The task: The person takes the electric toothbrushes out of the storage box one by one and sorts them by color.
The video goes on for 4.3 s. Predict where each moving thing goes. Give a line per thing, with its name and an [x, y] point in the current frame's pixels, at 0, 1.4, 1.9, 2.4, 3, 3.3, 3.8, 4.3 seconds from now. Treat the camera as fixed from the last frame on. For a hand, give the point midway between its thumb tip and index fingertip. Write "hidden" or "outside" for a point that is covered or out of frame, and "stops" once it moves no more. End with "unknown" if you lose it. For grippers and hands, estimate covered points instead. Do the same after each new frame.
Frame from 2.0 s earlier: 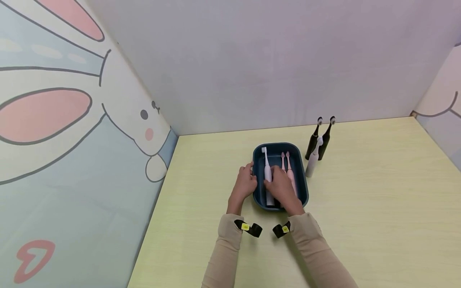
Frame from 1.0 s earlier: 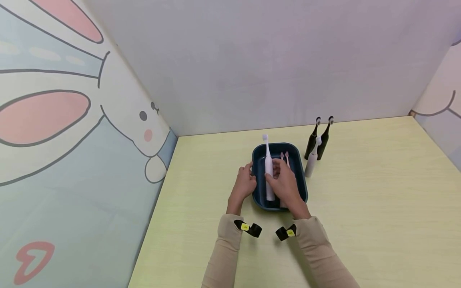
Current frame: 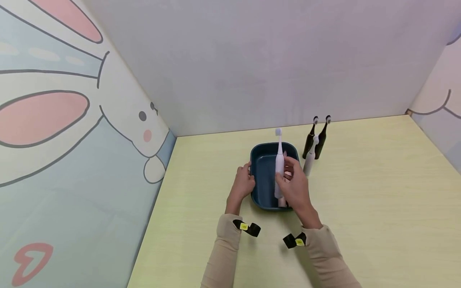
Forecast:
lavender electric toothbrush: [279, 166] [323, 161] [332, 158] [329, 157] stops
right hand: [282, 166] [327, 164] [336, 160] [333, 159] [331, 159] [331, 160] [330, 160] [334, 161]

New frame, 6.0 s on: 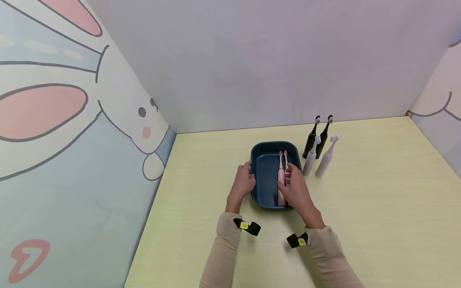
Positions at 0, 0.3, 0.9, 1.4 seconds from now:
right hand: [286, 174] [283, 175] [279, 174] [276, 174]

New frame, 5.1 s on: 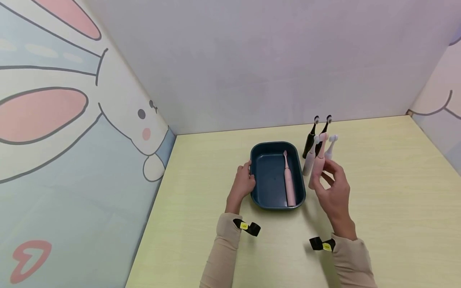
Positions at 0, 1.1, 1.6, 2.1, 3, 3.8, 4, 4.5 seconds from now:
pink electric toothbrush: [318, 164] [314, 176] stops
pink electric toothbrush: [289, 179] [289, 179] [289, 179] [289, 179] [289, 179] [281, 185] [280, 185] [276, 185]
right hand: [322, 168] [318, 181] [320, 182] [324, 191] [287, 180] [284, 181] [284, 180] [281, 184]

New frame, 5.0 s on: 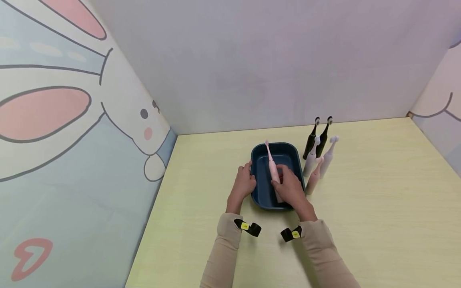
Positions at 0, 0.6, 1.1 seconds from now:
pink electric toothbrush: [274, 172] [278, 170] [291, 178]
right hand: [276, 174] [280, 174] [294, 186]

